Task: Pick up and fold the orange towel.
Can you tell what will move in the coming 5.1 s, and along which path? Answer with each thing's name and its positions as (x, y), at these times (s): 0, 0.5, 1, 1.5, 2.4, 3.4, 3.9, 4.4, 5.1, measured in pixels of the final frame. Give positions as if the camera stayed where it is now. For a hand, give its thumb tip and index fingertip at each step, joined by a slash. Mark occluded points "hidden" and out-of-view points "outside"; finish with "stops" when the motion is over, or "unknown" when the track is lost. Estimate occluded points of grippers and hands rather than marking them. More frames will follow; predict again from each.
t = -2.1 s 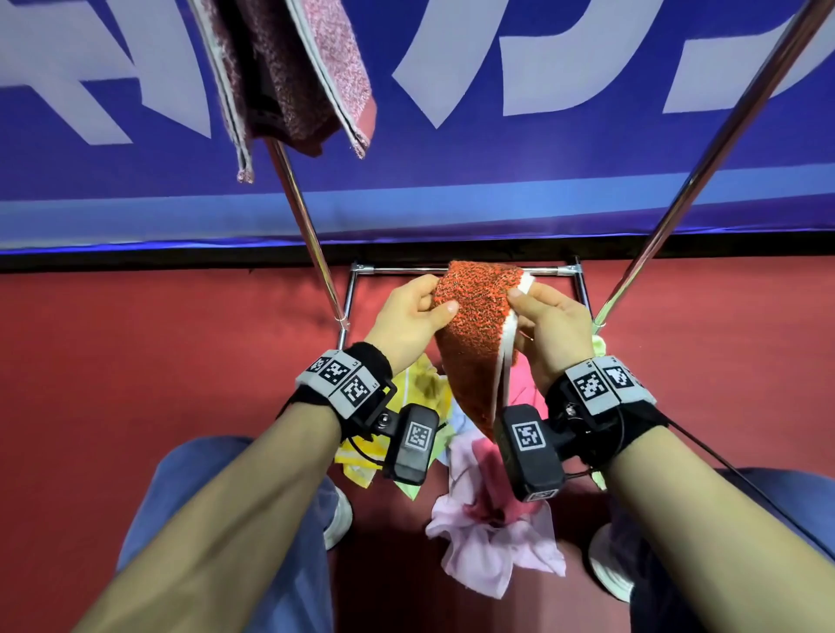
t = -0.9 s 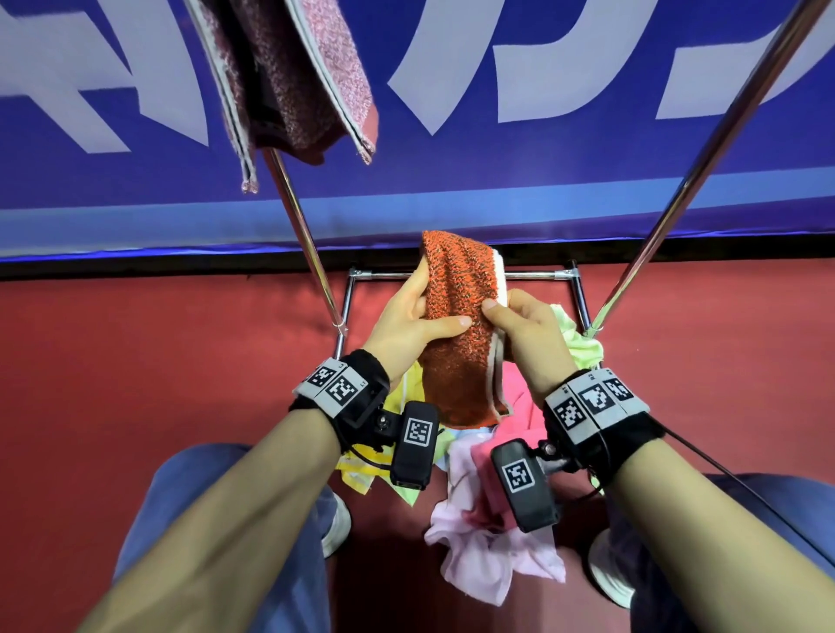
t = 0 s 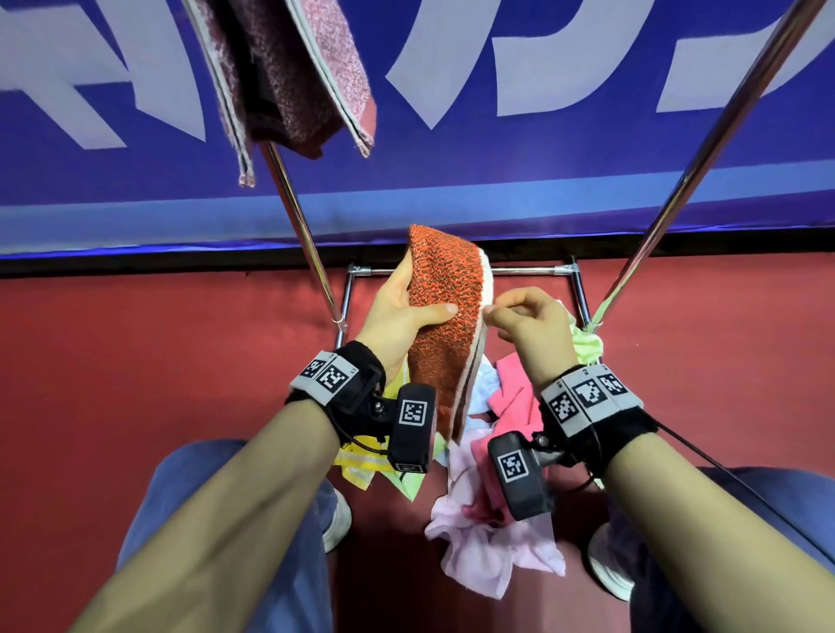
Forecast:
orange towel: (446, 333) (446, 348) (480, 329) (475, 317) (480, 310) (450, 369) (451, 396) (452, 416) (486, 374)
left hand: (454, 319)/(443, 257) (466, 307)/(430, 262) (467, 347)/(454, 324) (479, 360)/(466, 331) (468, 323)/(439, 275) (447, 322)/(445, 316) (471, 328)/(458, 328) (442, 343)/(469, 321) (292, 211)/(279, 209)
right hand: (483, 310)/(492, 308) (468, 325)/(467, 317) (482, 326)/(491, 295) (481, 328)/(494, 285) (495, 318)/(507, 264) (455, 358)/(455, 346) (481, 315)/(486, 311) (502, 334)/(488, 324) (782, 171)/(827, 188)

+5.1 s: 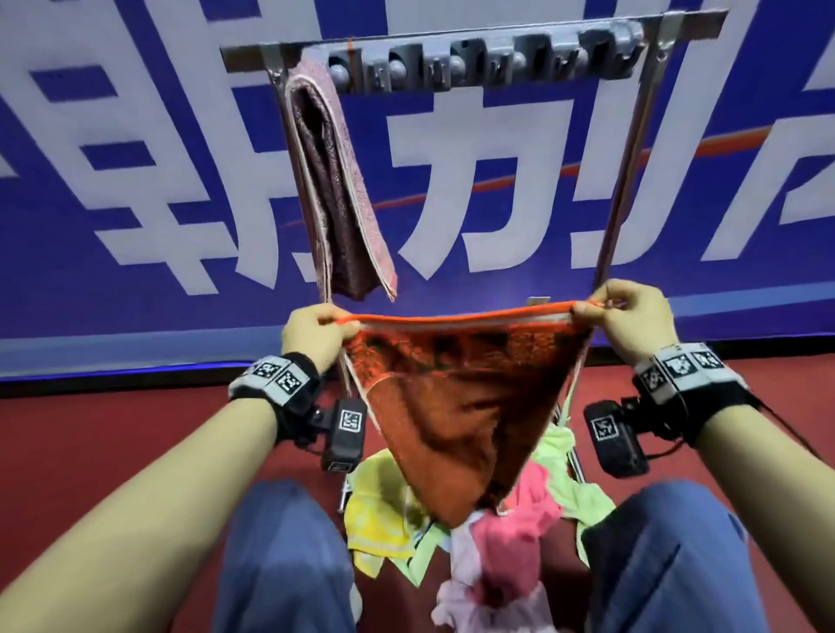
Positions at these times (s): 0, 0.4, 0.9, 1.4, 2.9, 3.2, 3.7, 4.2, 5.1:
orange towel: (459, 407) (471, 434) (458, 448) (458, 467) (470, 462) (471, 456) (471, 455) (467, 462) (454, 471)
left hand: (361, 328)/(356, 327) (366, 365)/(364, 368) (371, 378)/(377, 379) (398, 402)/(382, 382) (465, 425)/(452, 407) (457, 411)/(444, 414) (452, 423)/(458, 392) (456, 410)/(447, 418) (435, 400)/(439, 397)
right hand: (574, 308)/(589, 314) (556, 332)/(568, 338) (507, 358)/(508, 374) (471, 385)/(477, 393) (483, 382)/(492, 386) (492, 376)/(503, 380) (487, 376)/(500, 379) (468, 384)/(483, 386) (444, 433)/(456, 423)

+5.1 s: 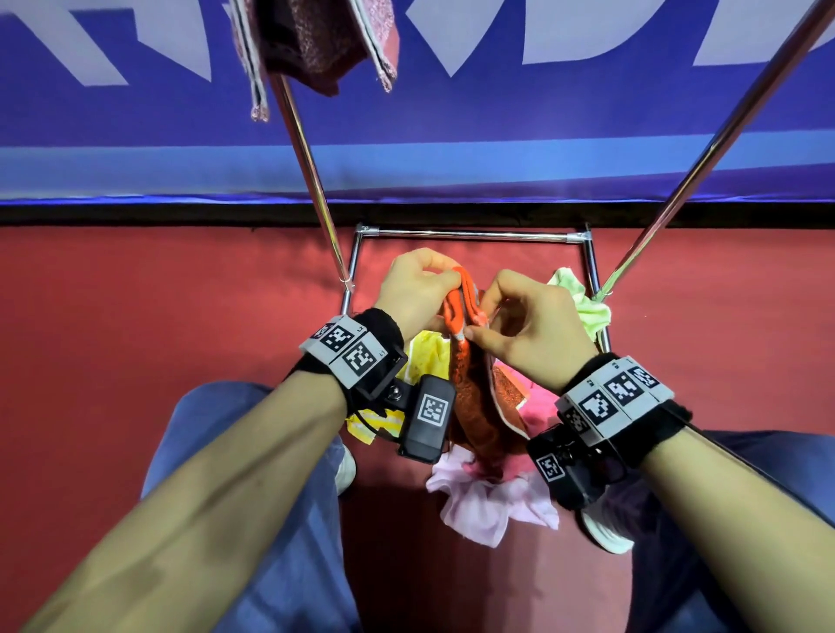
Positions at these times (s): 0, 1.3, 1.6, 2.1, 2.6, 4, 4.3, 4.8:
orange towel: (475, 385) (529, 322) (690, 125) (561, 299) (610, 390) (610, 266) (626, 212) outside
left hand: (455, 278)/(461, 274) (526, 188)/(503, 169) unknown
right hand: (465, 333)/(487, 321) (581, 166)/(628, 148) unknown

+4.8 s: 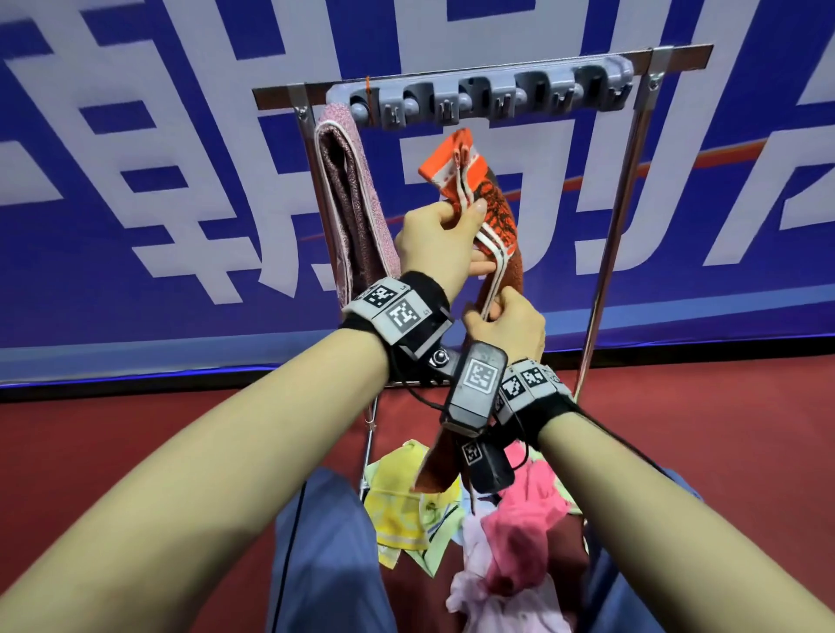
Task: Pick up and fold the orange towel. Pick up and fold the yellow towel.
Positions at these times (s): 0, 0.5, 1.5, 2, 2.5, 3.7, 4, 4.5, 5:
orange towel: (496, 290) (502, 285) (486, 283) (438, 199) (408, 106) (400, 133) (413, 217) stops
left hand: (479, 205)/(472, 235) (397, 187)/(405, 198) (466, 219)/(486, 196) (446, 215)/(443, 195) (392, 91)/(388, 66) (415, 254)/(406, 251) (434, 359)/(438, 360) (448, 448)/(446, 446) (428, 484)/(428, 479)
right hand: (469, 308)/(500, 320) (506, 316)/(523, 301) (504, 263)/(514, 237) (458, 187)/(471, 173) (416, 90)/(419, 61) (428, 238)/(429, 216) (469, 355)/(468, 351) (508, 453)/(510, 453) (473, 477)/(471, 472)

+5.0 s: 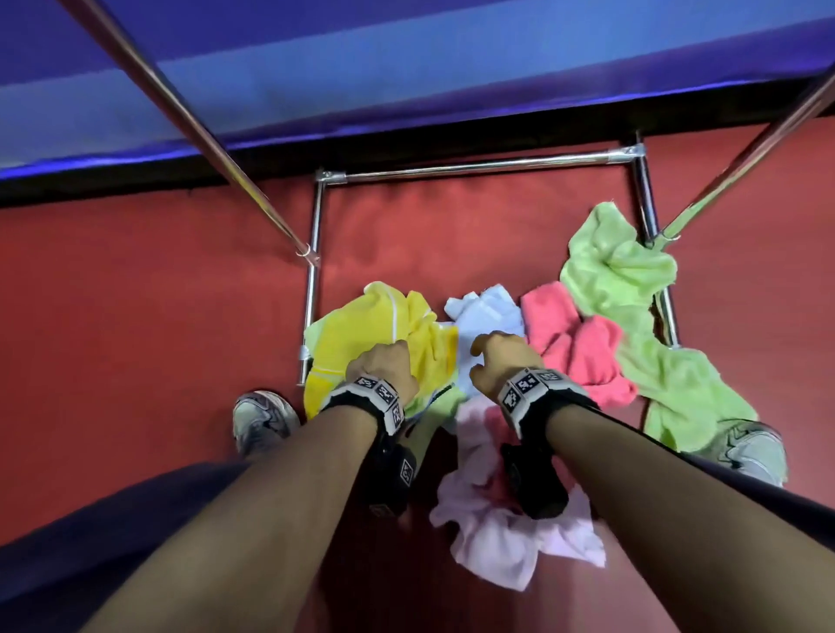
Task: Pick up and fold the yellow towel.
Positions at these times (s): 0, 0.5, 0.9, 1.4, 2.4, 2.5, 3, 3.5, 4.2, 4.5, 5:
yellow towel: (376, 337) (367, 343) (368, 340) (425, 372) hidden hidden (450, 532) (451, 534) (414, 507) (407, 413) (471, 445)
left hand: (400, 375)/(401, 360) (383, 393)/(401, 349) (388, 376)/(395, 354) (399, 375)/(394, 359) unknown
right hand: (478, 363)/(476, 348) (427, 372)/(426, 351) (426, 359)/(424, 348) (446, 352)/(410, 337) unknown

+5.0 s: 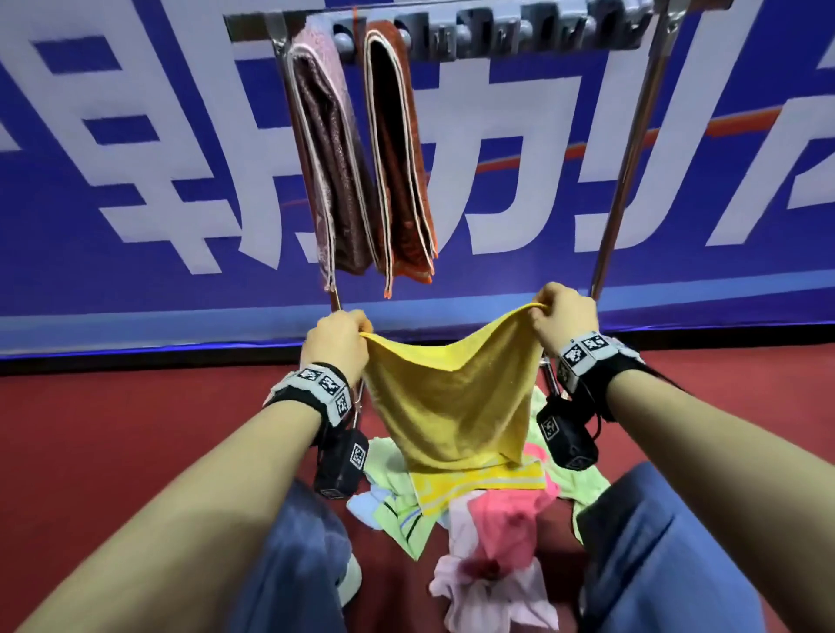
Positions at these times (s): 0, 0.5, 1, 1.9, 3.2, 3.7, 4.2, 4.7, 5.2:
yellow towel: (457, 411) (444, 433) (449, 434) (448, 427) (450, 437) (443, 446) (442, 423) (450, 369) (449, 425)
left hand: (353, 338)/(370, 333) (401, 388)/(411, 386) (417, 388)/(408, 400) (447, 398)/(446, 393) (452, 399)/(446, 402) (447, 423)/(446, 406) (432, 381)/(437, 377) (393, 246)/(400, 237) (469, 310)/(459, 271)
right hand: (538, 311)/(531, 310) (480, 382)/(484, 382) (493, 370)/(497, 378) (468, 397)/(464, 387) (470, 405)/(461, 399) (458, 422)/(448, 390) (453, 418)/(464, 417) (477, 311)/(494, 310) (467, 280)/(466, 295)

